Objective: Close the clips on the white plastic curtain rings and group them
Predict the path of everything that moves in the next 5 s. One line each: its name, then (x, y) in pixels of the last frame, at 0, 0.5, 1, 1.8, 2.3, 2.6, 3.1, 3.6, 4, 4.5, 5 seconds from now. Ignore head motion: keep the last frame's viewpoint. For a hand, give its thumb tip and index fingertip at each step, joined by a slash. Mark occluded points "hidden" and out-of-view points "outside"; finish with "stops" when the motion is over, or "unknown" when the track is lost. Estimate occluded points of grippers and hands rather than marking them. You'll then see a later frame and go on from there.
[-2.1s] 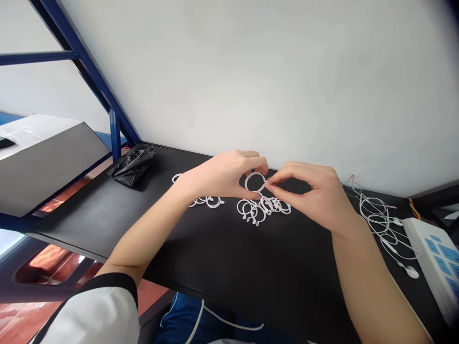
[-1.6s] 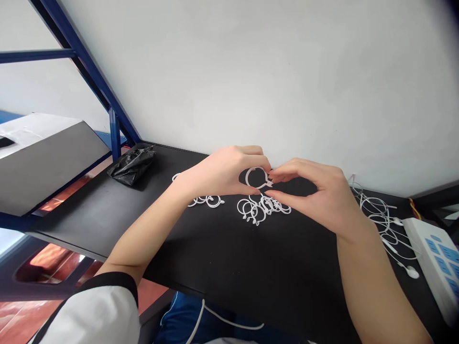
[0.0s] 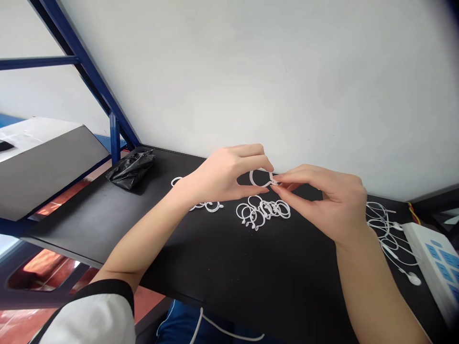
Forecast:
left hand: (266, 185)/(270, 178) (270, 186)/(279, 174) (275, 190)/(280, 168) (277, 204)/(273, 172) (274, 191)/(279, 165) (283, 205)/(276, 176) (286, 203)/(277, 180) (285, 209)/(277, 180) (285, 204)/(277, 181) (286, 201)/(276, 182) (289, 205)/(278, 182)
right hand: (279, 185)/(275, 188) (283, 184)/(282, 186) (286, 182)/(286, 181) (284, 188)/(286, 190) (284, 185)/(285, 186) (283, 186)/(284, 188) (287, 187)/(284, 187) (284, 189)/(286, 190) (283, 187)/(286, 188) (284, 186)/(283, 187) (282, 190)/(287, 185)

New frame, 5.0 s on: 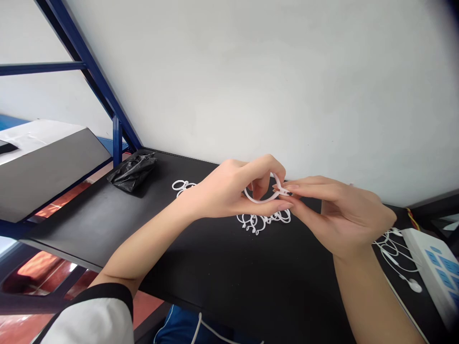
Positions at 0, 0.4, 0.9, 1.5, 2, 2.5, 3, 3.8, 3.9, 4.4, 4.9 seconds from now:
left hand: (290, 211)/(279, 188) (294, 221)/(277, 183) (294, 214)/(271, 185) (291, 211)/(271, 183) (296, 211)/(271, 184) (297, 212)/(271, 186) (296, 213)/(272, 186) (294, 209)/(271, 186) stops
right hand: (283, 196)/(288, 191) (285, 197)/(289, 199) (287, 195)/(292, 195) (288, 197)/(296, 194) (286, 197)/(298, 191) (284, 199)/(298, 194) stops

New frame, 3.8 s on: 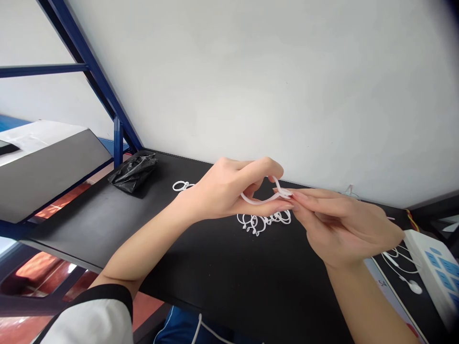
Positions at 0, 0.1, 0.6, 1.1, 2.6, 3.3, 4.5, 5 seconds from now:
right hand: (284, 199)/(301, 196) (284, 199)/(301, 195) (286, 198)/(300, 196) (286, 200)/(299, 196) (283, 196)/(286, 195) (280, 196)/(285, 196) (281, 195)/(287, 197) (281, 198)/(285, 201)

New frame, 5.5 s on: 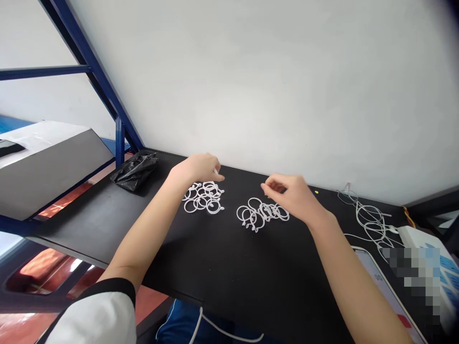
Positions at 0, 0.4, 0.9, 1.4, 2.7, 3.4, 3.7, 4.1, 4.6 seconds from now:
white plastic curtain ring: (213, 174) (211, 188) hidden hidden hidden hidden hidden hidden hidden
white plastic curtain ring: hidden hidden (249, 213) (253, 206) (251, 195) (268, 185) (270, 185) (266, 180) (262, 181)
left hand: (224, 178)/(215, 178) (210, 196)/(212, 185) (213, 190)/(215, 184) (215, 191)/(217, 189) (221, 199)/(223, 186) (275, 208)/(267, 180) (275, 192)/(277, 181) (273, 189)/(272, 180) (264, 193)/(270, 176)
right hand: (266, 187)/(269, 195) (252, 204)/(251, 204) (251, 208)/(249, 213) (251, 202)/(254, 205) (251, 190)/(253, 193) (257, 177)/(260, 180) (264, 178)/(263, 181) (272, 176)/(273, 173) (278, 192)/(275, 185)

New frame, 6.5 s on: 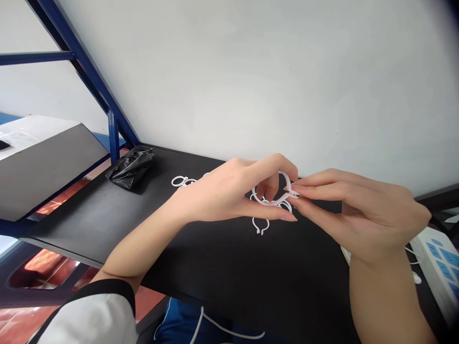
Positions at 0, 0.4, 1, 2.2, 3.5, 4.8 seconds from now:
left hand: (296, 224)/(294, 185) (300, 228)/(288, 188) (303, 228)/(286, 185) (303, 225)/(285, 186) (303, 225)/(288, 188) (303, 228)/(286, 192)
right hand: (290, 201)/(291, 199) (289, 203)/(291, 197) (297, 201)/(294, 198) (300, 196)/(297, 202) (298, 196)/(298, 202) (300, 198)/(298, 209)

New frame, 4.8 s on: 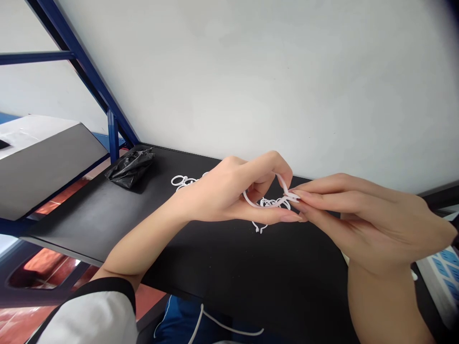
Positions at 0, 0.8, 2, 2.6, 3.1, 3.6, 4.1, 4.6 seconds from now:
white plastic curtain ring: (266, 190) (266, 190) (260, 190) (261, 189) (221, 182) (214, 188) stops
left hand: (301, 226)/(284, 191) (301, 223)/(283, 192) (281, 212)/(269, 196) (277, 211)/(271, 192) (220, 189)/(221, 186) (218, 191)/(214, 185) (219, 193)/(214, 182) (233, 181)/(228, 173)
right hand: (298, 196)/(295, 207) (296, 197)/(296, 209) (278, 196)/(277, 202) (278, 191)/(276, 196) (250, 198)/(250, 197) (241, 206)/(238, 208) (243, 203)/(239, 208) (245, 205)/(239, 208)

